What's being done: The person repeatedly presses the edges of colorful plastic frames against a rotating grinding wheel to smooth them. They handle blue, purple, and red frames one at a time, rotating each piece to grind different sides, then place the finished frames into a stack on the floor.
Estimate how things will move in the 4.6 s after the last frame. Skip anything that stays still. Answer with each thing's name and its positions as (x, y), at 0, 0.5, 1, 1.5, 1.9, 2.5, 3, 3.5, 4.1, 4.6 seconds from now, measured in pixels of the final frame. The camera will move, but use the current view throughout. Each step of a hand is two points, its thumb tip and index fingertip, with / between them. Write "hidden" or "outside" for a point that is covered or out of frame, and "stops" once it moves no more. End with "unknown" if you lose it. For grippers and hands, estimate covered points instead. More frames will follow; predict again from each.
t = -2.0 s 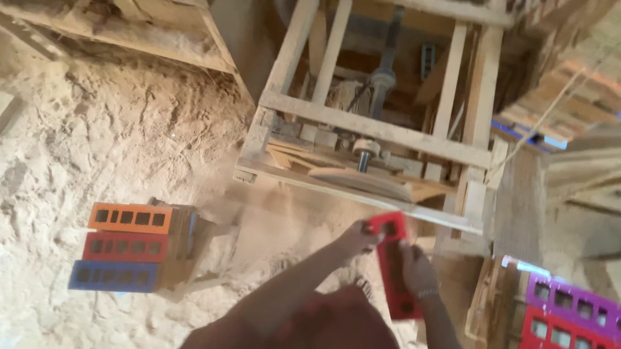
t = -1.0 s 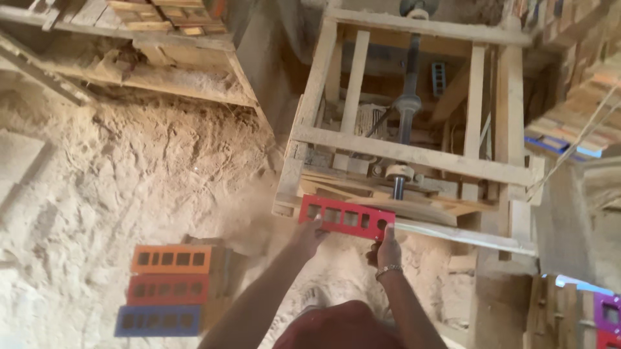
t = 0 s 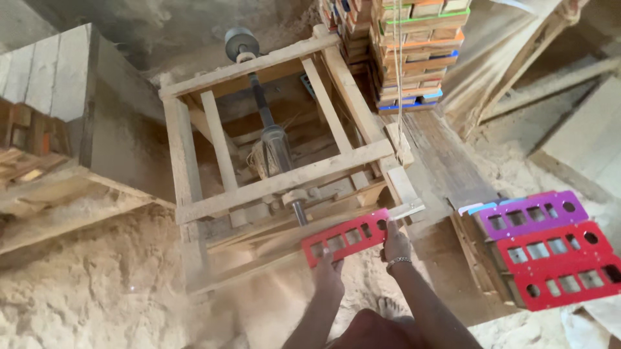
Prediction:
red-faced rectangular frame with cutouts: (345, 238) (379, 256) (327, 304) (317, 289) (353, 278) (383, 266) (340, 264) (336, 272) (340, 255) (339, 267)
left hand: (325, 247)/(323, 243) (357, 281)/(340, 283) (307, 283)/(315, 278) (297, 265)/(309, 267) (334, 254)/(342, 258) (368, 247)/(373, 246) (311, 266)/(313, 258) (307, 257)/(313, 255) (311, 253)/(314, 249) (312, 254)/(317, 246)
right hand: (391, 218)/(384, 234) (405, 244)/(407, 239) (327, 274)/(325, 280) (314, 261)/(313, 274) (355, 251)/(348, 265) (378, 241)/(378, 254) (381, 245)/(376, 253) (376, 272)/(365, 288) (374, 248)/(372, 267) (371, 261)/(362, 275)

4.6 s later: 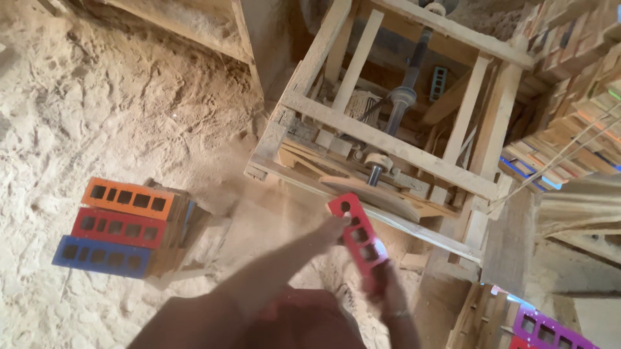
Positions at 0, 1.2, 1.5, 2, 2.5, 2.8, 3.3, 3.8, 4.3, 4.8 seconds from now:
red-faced rectangular frame with cutouts: (363, 242) (341, 261) (326, 246) (328, 237) (309, 211) (315, 253) (368, 237) (349, 241) (364, 234) (344, 244)
left hand: (353, 215)/(360, 213) (325, 253)/(320, 231) (292, 262)/(296, 259) (299, 249)/(304, 254) (278, 202)/(280, 206) (278, 251)/(283, 232) (346, 219)/(351, 218) (343, 211)/(349, 214) (350, 212)/(354, 212) (342, 217)/(343, 215)
right hand: (392, 260)/(372, 263) (371, 247)/(370, 239) (363, 224)/(355, 226) (360, 209)/(364, 224) (354, 213)/(346, 218) (353, 273)/(351, 265) (400, 247)/(395, 249) (378, 260)/(362, 259) (396, 248)/(384, 256) (364, 271)/(349, 274)

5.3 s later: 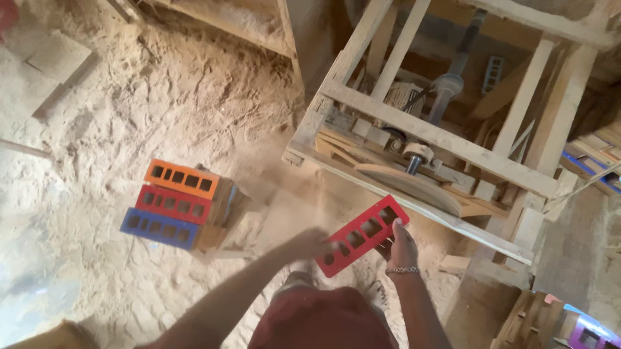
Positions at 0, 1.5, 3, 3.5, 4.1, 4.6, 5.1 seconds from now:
red-faced rectangular frame with cutouts: (361, 237) (456, 321) hidden hidden hidden hidden hidden
blue-faced rectangular frame with cutouts: (159, 229) (159, 229) (159, 229) (160, 227) (276, 237) (381, 256) (376, 194)
left hand: (339, 248)/(330, 241) (406, 325)/(411, 298) (203, 241)/(182, 229) (195, 240)/(188, 232) (315, 239)/(280, 233) (344, 252)/(339, 245) (348, 188)/(347, 188)
right hand: (399, 220)/(387, 218) (444, 317)/(455, 324) (360, 244)/(365, 226) unknown

